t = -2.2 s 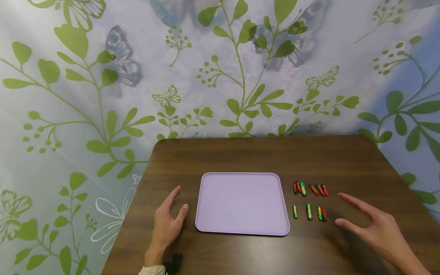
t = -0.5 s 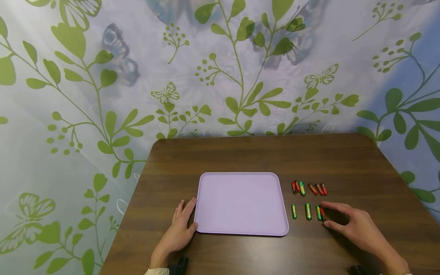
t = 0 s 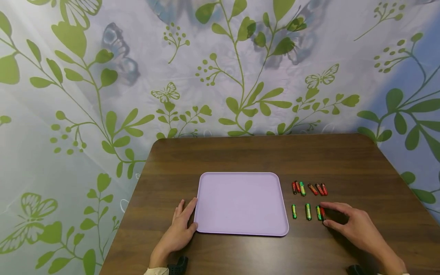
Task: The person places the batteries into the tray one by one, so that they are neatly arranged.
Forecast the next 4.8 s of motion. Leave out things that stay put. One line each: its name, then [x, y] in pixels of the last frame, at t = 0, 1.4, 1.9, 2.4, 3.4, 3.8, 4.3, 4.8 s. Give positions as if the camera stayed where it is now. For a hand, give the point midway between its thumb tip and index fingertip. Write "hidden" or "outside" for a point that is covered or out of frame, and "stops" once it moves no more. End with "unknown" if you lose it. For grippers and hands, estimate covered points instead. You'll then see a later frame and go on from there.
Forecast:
red and black battery: [323, 214] [254, 187] [220, 187] [204, 198] stops
right hand: [325, 215] [257, 188] [222, 188] [206, 198] [206, 196] [214, 194] [230, 195] [255, 199]

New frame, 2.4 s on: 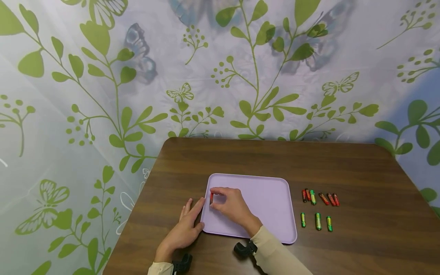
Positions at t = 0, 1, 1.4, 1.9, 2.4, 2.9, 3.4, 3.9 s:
right hand: [213, 199] [214, 197] [222, 196] [238, 198] [264, 204] [298, 209] [321, 217] [331, 220]

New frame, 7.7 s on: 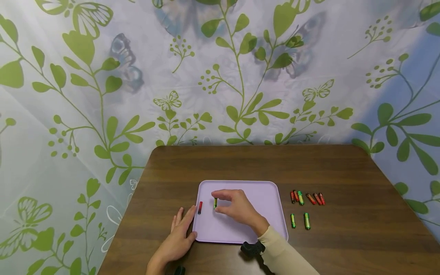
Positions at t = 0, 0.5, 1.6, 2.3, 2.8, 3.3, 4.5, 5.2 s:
small green and yellow battery: [216, 203] [206, 206] [202, 207] stops
right hand: [217, 203] [206, 207] [203, 207] [219, 204] [237, 205] [258, 209] [297, 218] [309, 219]

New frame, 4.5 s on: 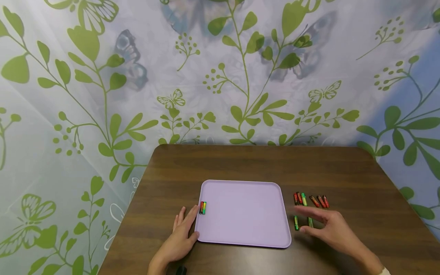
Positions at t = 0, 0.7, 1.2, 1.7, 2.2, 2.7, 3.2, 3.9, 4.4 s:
large green and yellow battery: [310, 222] [310, 222] [310, 223] [305, 220] [287, 214] [270, 211] [253, 208] [229, 207] [216, 207]
right hand: [301, 221] [313, 222] [313, 223] [308, 221] [290, 215] [272, 212] [256, 208] [232, 207] [218, 206]

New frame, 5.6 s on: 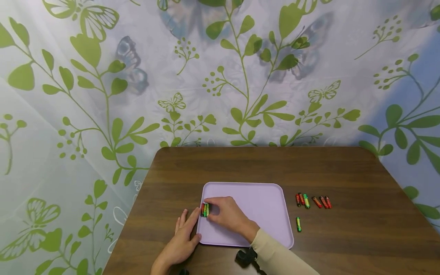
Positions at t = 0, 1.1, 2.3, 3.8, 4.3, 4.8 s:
small green and yellow battery: [298, 225] [298, 225] [298, 225] [298, 225] [298, 223] [288, 214]
right hand: [208, 210] [230, 209] [268, 217] [300, 224] [300, 222] [290, 215]

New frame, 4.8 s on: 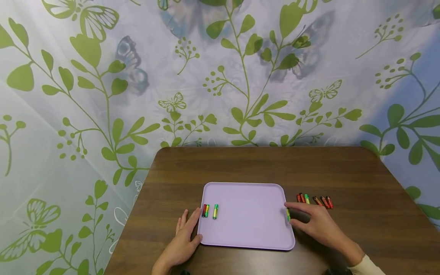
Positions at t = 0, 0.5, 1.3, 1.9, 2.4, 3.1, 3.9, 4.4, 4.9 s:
small green and yellow battery: [289, 214] [267, 209] [241, 206] [226, 209] [218, 212] [214, 212] stops
right hand: [291, 215] [271, 210] [244, 206] [228, 210] [221, 213] [214, 212] [212, 212] [214, 211] [225, 210]

